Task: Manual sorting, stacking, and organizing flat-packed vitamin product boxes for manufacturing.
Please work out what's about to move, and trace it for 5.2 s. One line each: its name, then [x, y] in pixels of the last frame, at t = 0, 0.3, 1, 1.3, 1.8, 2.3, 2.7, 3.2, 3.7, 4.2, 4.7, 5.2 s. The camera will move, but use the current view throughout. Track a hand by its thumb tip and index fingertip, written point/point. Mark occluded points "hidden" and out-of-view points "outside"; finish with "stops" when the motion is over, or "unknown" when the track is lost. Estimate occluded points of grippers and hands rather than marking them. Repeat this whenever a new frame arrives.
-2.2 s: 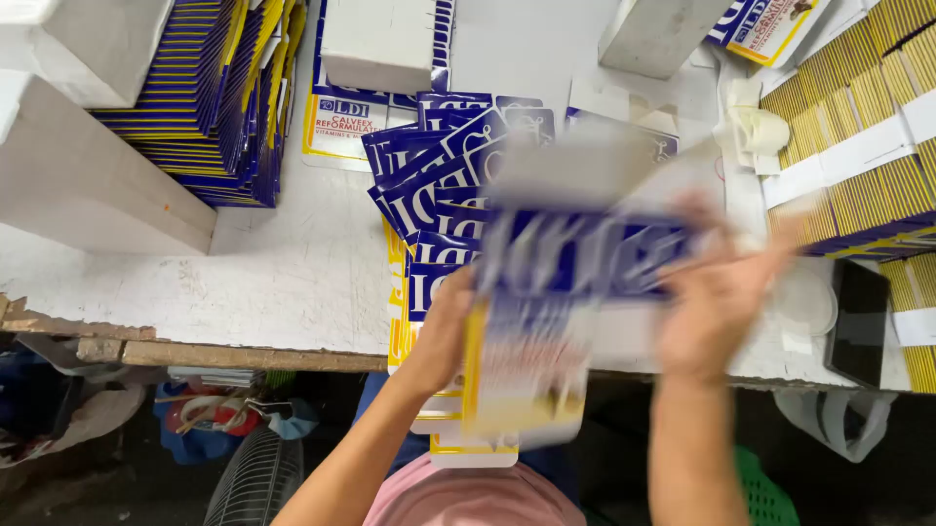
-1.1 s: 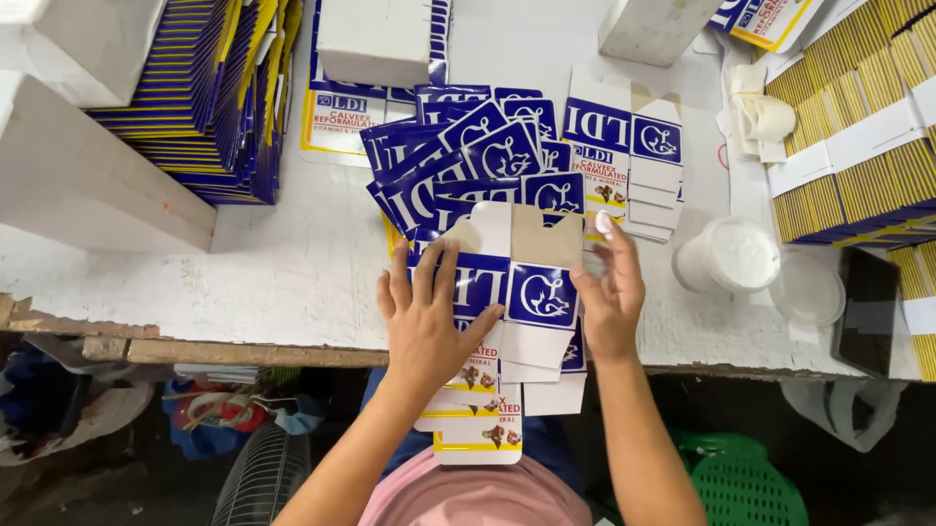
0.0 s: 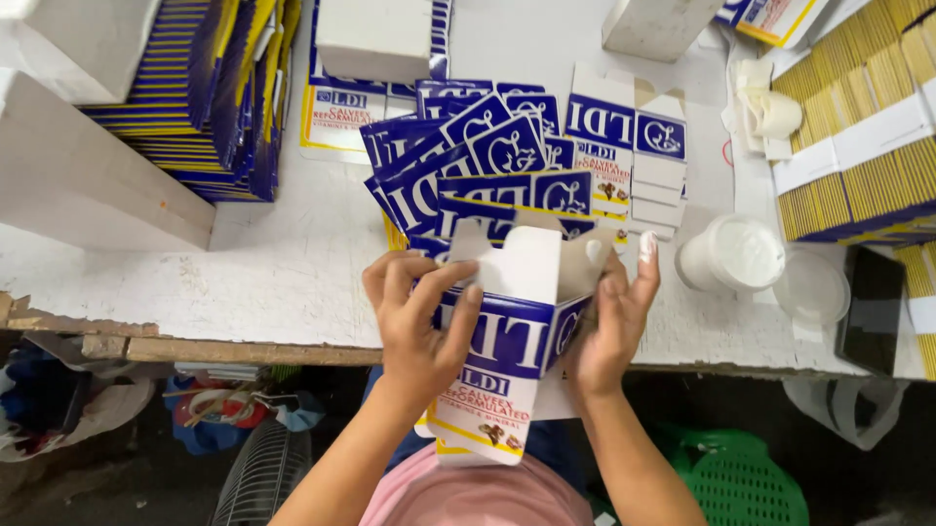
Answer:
blue and white LDI vitamin carton: [500, 343] [482, 330] [491, 330] [487, 328] [485, 328] hidden hidden hidden hidden hidden hidden hidden
blue and white LDI vitamin carton: [626, 148] [626, 148] [626, 148] [641, 159] [662, 122] [466, 335] [488, 333] [516, 326] [517, 326] [502, 325] [483, 321] [499, 354]
left hand: [476, 288]/[469, 273] [439, 264]/[435, 268] [521, 326]/[531, 288] [517, 322]/[528, 287] [516, 321]/[527, 286] [399, 274]/[449, 252] [442, 289]/[422, 245] [499, 326]/[443, 257] [497, 323]/[445, 258] [495, 321]/[446, 259] [492, 316]/[438, 264] [467, 299]/[463, 299]
right hand: [602, 284]/[643, 238] [558, 272]/[563, 233] [617, 138]/[722, 103] [659, 147]/[728, 59] [711, 88]/[807, 24] [550, 291]/[602, 211] [541, 296]/[575, 234] [700, 288]/[760, 249] [758, 304]/[753, 279] [601, 285]/[588, 263] [503, 291]/[493, 255] [582, 286]/[596, 236]

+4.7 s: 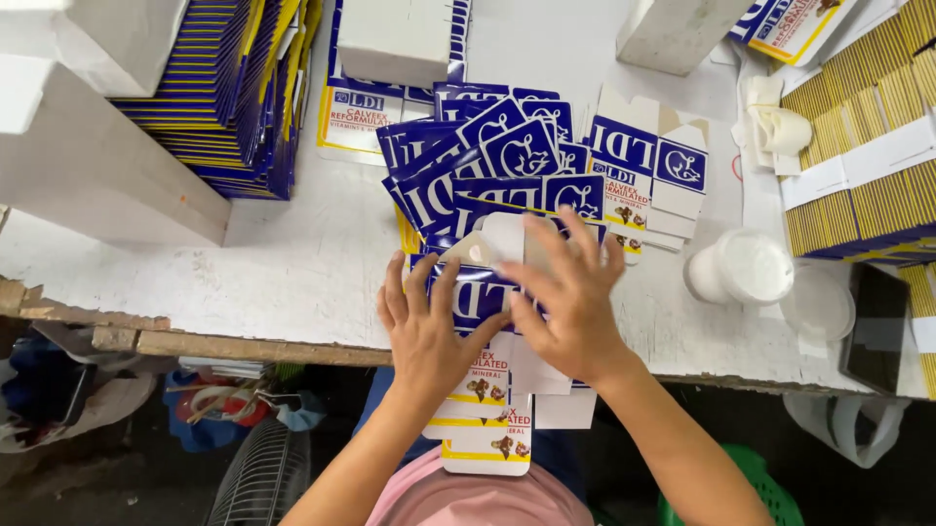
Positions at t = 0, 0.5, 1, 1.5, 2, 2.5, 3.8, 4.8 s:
blue and white LDI vitamin carton: [500, 319] [511, 355] [502, 330] [496, 329] hidden hidden hidden [522, 260]
blue and white LDI vitamin carton: [646, 169] [646, 169] [637, 169] [734, 107] [477, 337] [503, 325] [512, 353] [477, 345]
left hand: [503, 317]/[451, 263] [479, 299]/[475, 299] [510, 320]/[543, 287] [531, 325]/[538, 284] [410, 278]/[441, 240] [460, 290]/[438, 247] [492, 300]/[482, 279] [213, 364]/[192, 360]
right hand: [515, 292]/[507, 256] [594, 288]/[609, 239] [656, 138]/[753, 126] [827, 108]/[924, 40] [552, 304]/[603, 229] [554, 299]/[606, 229] [623, 285]/[651, 244] [541, 279]/[609, 240]

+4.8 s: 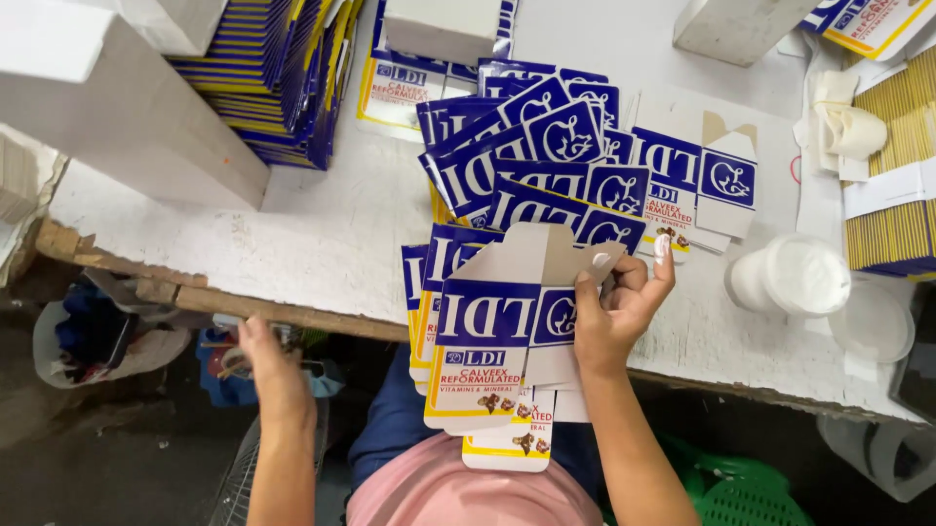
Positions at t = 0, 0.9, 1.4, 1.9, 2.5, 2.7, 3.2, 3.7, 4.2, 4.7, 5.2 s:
blue and white LDI vitamin carton: [509, 333] [532, 333] [550, 349] [541, 365] [528, 321] [520, 333] [533, 327] [530, 294] [528, 260] [525, 224] [525, 224]
blue and white LDI vitamin carton: [690, 183] [690, 183] [690, 183] [690, 183] [690, 183] [690, 183] [703, 194] [533, 349] [527, 350] [557, 332] [560, 334]
left hand: [253, 319]/[233, 311] [523, 341]/[522, 298] [560, 317]/[565, 253] [525, 312]/[525, 307] [521, 268]/[518, 214] [551, 317]/[547, 292] [557, 317]/[559, 279] [414, 259]/[502, 227] [488, 288]/[504, 302] [551, 339]/[513, 259] [551, 335]/[509, 260]
right hand: [584, 275]/[663, 242] [601, 276]/[680, 246] [632, 285]/[693, 250] [637, 309]/[671, 256] [576, 275]/[653, 241] [599, 265]/[683, 224] [739, 169]/[848, 116] [625, 320]/[714, 251] [616, 326]/[631, 266] [744, 305]/[824, 277] [791, 335]/[807, 319]

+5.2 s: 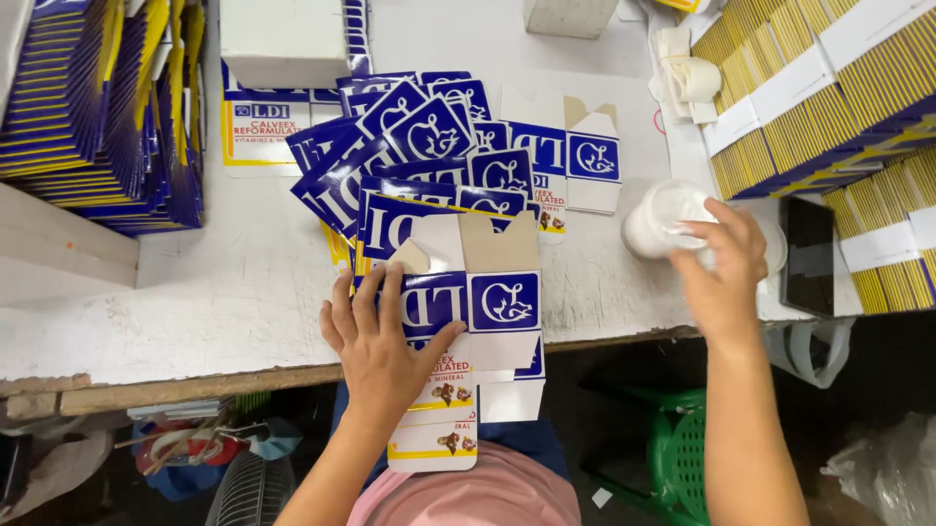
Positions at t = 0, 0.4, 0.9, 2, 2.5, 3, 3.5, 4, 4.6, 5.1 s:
blue and white LDI vitamin carton: [392, 226] [392, 226] [392, 226] [392, 226] [374, 266] stops
blue and white LDI vitamin carton: [461, 321] [452, 323] [441, 318] [448, 342] [433, 352] [447, 359] [455, 364] [442, 365] [421, 344] [431, 344]
blue and white LDI vitamin carton: [565, 165] [565, 165] [565, 165] [565, 165] [565, 165] [565, 165] [565, 165] [565, 165] [565, 165] [557, 146]
left hand: [457, 325]/[390, 266] [457, 322]/[391, 267] [448, 317]/[390, 270] [399, 340]/[386, 311] [306, 334]/[308, 282] [411, 340]/[371, 317] [446, 326]/[444, 321] [409, 323]/[395, 309] [414, 322]/[346, 282] [458, 332]/[470, 294]
right hand: [670, 254]/[679, 235] [543, 271]/[530, 239] [432, 295]/[414, 259] [511, 279]/[569, 231] [511, 284]/[578, 247] [521, 276]/[555, 226] [532, 286]/[552, 238] [514, 296]/[607, 242] [487, 287]/[518, 229] [544, 148]/[646, 87]

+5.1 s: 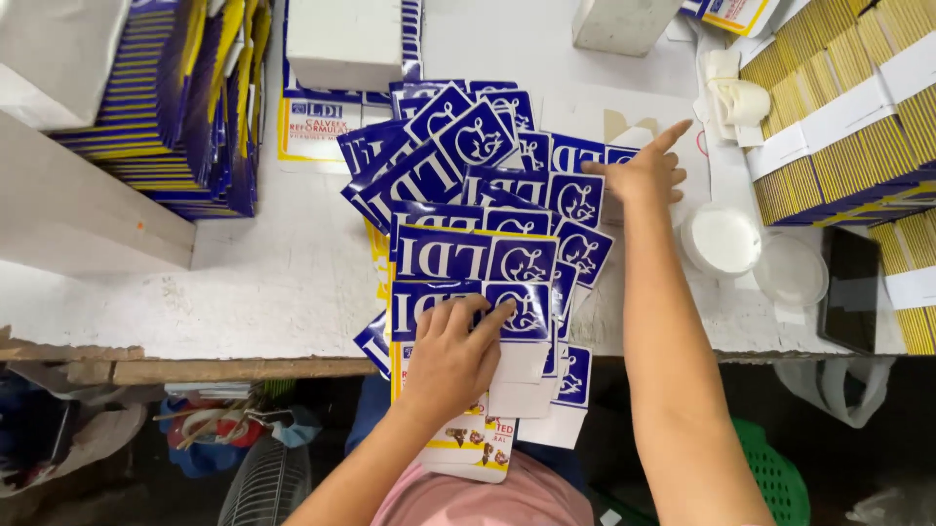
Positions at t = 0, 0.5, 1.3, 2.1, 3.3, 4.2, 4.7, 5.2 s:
blue and white LDI vitamin carton: [475, 343] [468, 322] hidden hidden hidden [449, 260] stops
blue and white LDI vitamin carton: [603, 168] [651, 160] [485, 331] [484, 319] [491, 343] [461, 327] [468, 329] [457, 330]
blue and white LDI vitamin carton: hidden hidden [615, 179] [615, 179] [615, 179] [615, 179] [585, 145] [671, 54]
left hand: [494, 337]/[511, 301] [484, 306]/[496, 270] [436, 308]/[420, 264] [481, 316]/[432, 263] [458, 308]/[441, 277] [495, 321]/[501, 292] [498, 330]/[507, 295] [492, 329]/[501, 292]
right hand: [589, 168]/[698, 118] [622, 228]/[725, 170] [538, 302]/[579, 228] [588, 275]/[569, 242] [588, 293]/[622, 250] [518, 256]/[576, 196] [603, 160]/[683, 121] [660, 107]/[766, 38]

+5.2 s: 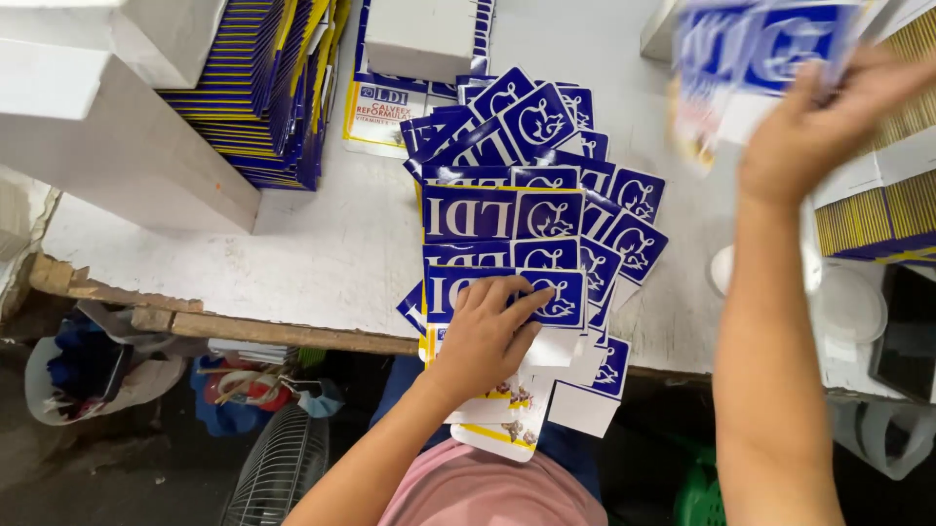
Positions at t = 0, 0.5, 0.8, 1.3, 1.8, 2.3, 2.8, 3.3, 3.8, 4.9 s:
blue and white LDI vitamin carton: [753, 73] [500, 337] [498, 341] [535, 320] [536, 318] [532, 321] [513, 312] [524, 347] [507, 331] [526, 328]
left hand: [536, 329]/[551, 293] [441, 287]/[471, 244] [460, 295]/[469, 295] [513, 321]/[471, 257] [512, 320]/[469, 256] [514, 320]/[469, 258] [507, 315]/[459, 259] [501, 312]/[477, 281] [458, 270]/[438, 242] [529, 319]/[506, 254]
right hand: [732, 125]/[858, 65] [558, 304]/[630, 232] [557, 308]/[581, 261] [708, 299]/[777, 262] [738, 316]/[770, 292] [616, 286]/[612, 246] [494, 297]/[485, 252] [632, 300]/[676, 261] [550, 280]/[596, 237] [773, 324]/[845, 323]

